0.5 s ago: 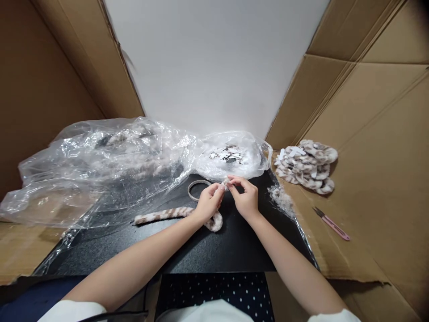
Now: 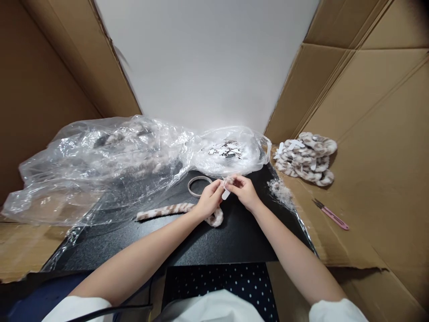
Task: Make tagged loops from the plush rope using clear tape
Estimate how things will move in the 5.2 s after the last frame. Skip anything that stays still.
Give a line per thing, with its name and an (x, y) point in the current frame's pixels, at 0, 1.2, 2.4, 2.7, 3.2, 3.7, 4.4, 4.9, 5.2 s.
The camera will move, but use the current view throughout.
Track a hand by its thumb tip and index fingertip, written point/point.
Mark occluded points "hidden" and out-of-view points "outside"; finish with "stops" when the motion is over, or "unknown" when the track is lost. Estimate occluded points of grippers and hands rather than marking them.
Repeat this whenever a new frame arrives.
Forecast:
spotted plush rope: (189, 208) (187, 224) (188, 227) stops
roll of clear tape: (200, 186) (200, 186) (216, 178) (218, 178) (219, 183) (221, 179) (220, 186) stops
small white tag: (226, 193) (219, 199) (231, 193) stops
left hand: (228, 183)/(227, 189) (222, 198)/(218, 204) (210, 193)/(208, 187) (213, 191)/(216, 195) (218, 200)/(221, 200) (219, 198)/(224, 198) (221, 205)/(229, 201) (211, 194)/(221, 192) (221, 202)/(224, 203)
right hand: (224, 185)/(226, 181) (218, 200)/(214, 185) (231, 175)/(227, 178) (230, 177)/(225, 169) (220, 192)/(224, 171) (217, 197)/(226, 167) (212, 210)/(226, 167) (217, 196)/(222, 177) (216, 197)/(219, 181)

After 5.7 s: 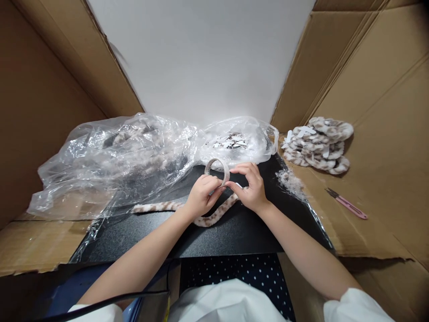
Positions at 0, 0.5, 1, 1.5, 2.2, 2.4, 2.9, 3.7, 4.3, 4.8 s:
roll of clear tape: (217, 172) (217, 174) (217, 176) (219, 177) (217, 178) (218, 181) (218, 174) (209, 175) (201, 172) (206, 176)
left hand: (224, 187)/(222, 193) (224, 187)/(221, 193) (224, 186)/(217, 194) (225, 187)/(216, 195) (219, 184)/(214, 192) (220, 186)/(217, 193) (219, 179)/(216, 184) (207, 168)/(210, 167) (206, 168)/(206, 163) (213, 176)/(211, 171)
right hand: (226, 182)/(229, 175) (225, 180)/(229, 182) (226, 180)/(230, 175) (231, 179)/(234, 176) (224, 185)/(230, 183) (232, 181)/(231, 184) (239, 183)/(243, 190) (227, 190)/(226, 187) (293, 164)/(295, 172) (245, 169)/(246, 167)

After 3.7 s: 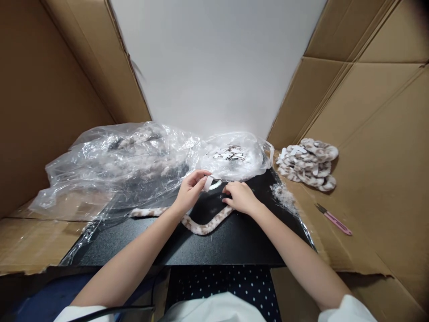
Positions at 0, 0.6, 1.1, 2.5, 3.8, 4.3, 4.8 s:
spotted plush rope: (189, 224) (189, 224) (189, 224) (189, 224) (201, 222) (198, 221) (197, 222)
roll of clear tape: (210, 183) (203, 180) (207, 185) (217, 192) (205, 186) stops
short strip of clear tape: hidden hidden hidden hidden (254, 178) (236, 181) (266, 172)
left hand: (208, 178)/(211, 176) (207, 177)/(207, 173) (213, 185)/(212, 180) (222, 188)/(216, 184) (236, 195)/(236, 203) (236, 197)/(236, 205) (234, 194)/(230, 203)
right hand: (224, 200)/(223, 196) (286, 179)/(289, 186) (243, 181)/(244, 179) (238, 195)/(236, 199) (238, 201)/(255, 177) (232, 203)/(243, 179) (238, 196)/(264, 167)

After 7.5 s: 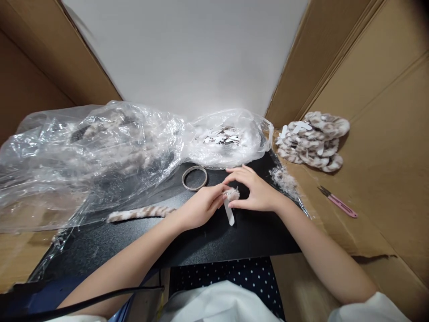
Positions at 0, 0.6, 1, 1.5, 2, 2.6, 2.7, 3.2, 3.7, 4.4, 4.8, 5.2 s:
small white tag: hidden (247, 199) (239, 204) hidden hidden hidden (231, 204) hidden hidden hidden hidden hidden
short strip of clear tape: (229, 213) (224, 213) (222, 183) (227, 177) (229, 179) (226, 187) (228, 188) (225, 197) (224, 209) hidden hidden hidden
left hand: (227, 196)/(229, 201) (224, 202)/(224, 211) (224, 197)/(223, 205) (227, 192)/(224, 196) (229, 192)/(225, 197) (230, 193)/(220, 195) (228, 194)/(221, 196) (226, 194)/(222, 195) (228, 198)/(224, 198) (226, 195)/(227, 194) (223, 191)/(225, 192) (225, 191)/(225, 191)
right hand: (229, 205)/(224, 188) (224, 199)/(237, 210) (220, 192)/(226, 193) (222, 186)/(227, 189) (223, 187)/(228, 189) (227, 192)/(228, 196) (229, 191)/(229, 195) (228, 196)/(226, 202) (227, 201)/(227, 207) (226, 193)/(225, 189) (228, 184)/(223, 187) (228, 188)/(222, 192)

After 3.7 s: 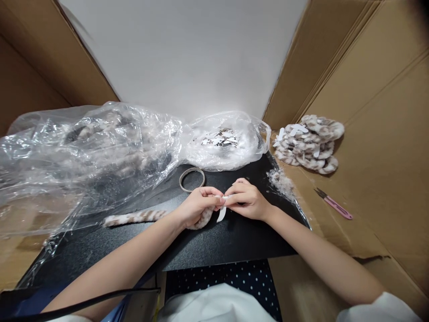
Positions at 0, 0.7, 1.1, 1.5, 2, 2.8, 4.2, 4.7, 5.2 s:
small white tag: hidden hidden hidden hidden hidden hidden hidden (222, 204) (236, 208)
left hand: (226, 200)/(222, 200) (224, 198)/(225, 197) (220, 193)/(223, 194) (222, 194)/(222, 194) (223, 195)/(222, 196) (224, 196)/(220, 200) (222, 196)/(220, 193) (224, 198)/(219, 191) (224, 200)/(223, 193)
right hand: (225, 203)/(225, 209) (223, 195)/(223, 192) (226, 187)/(220, 190) (226, 191)/(220, 195) (225, 189)/(223, 179) (222, 187)/(222, 191) (226, 200)/(218, 201) (227, 201)/(220, 198) (225, 193)/(225, 193)

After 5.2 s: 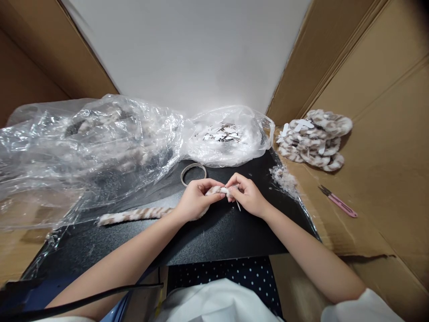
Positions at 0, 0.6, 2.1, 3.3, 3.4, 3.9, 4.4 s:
spotted plush rope: (168, 212) (169, 211) (184, 223) (208, 205) (208, 202) (207, 177) (223, 192)
small white tag: (238, 205) (242, 205) (237, 181) hidden hidden hidden hidden
left hand: (226, 196)/(225, 189) (224, 195)/(222, 199) (223, 184)/(214, 197) (189, 160)/(193, 157) (185, 159)/(188, 151) (160, 142)/(172, 155) (192, 166)/(203, 168)
right hand: (227, 189)/(227, 189) (225, 188)/(226, 187) (240, 170)/(232, 172) (236, 157)/(235, 168) (216, 178)/(215, 192) (245, 147)/(239, 148) (257, 144)/(247, 148)

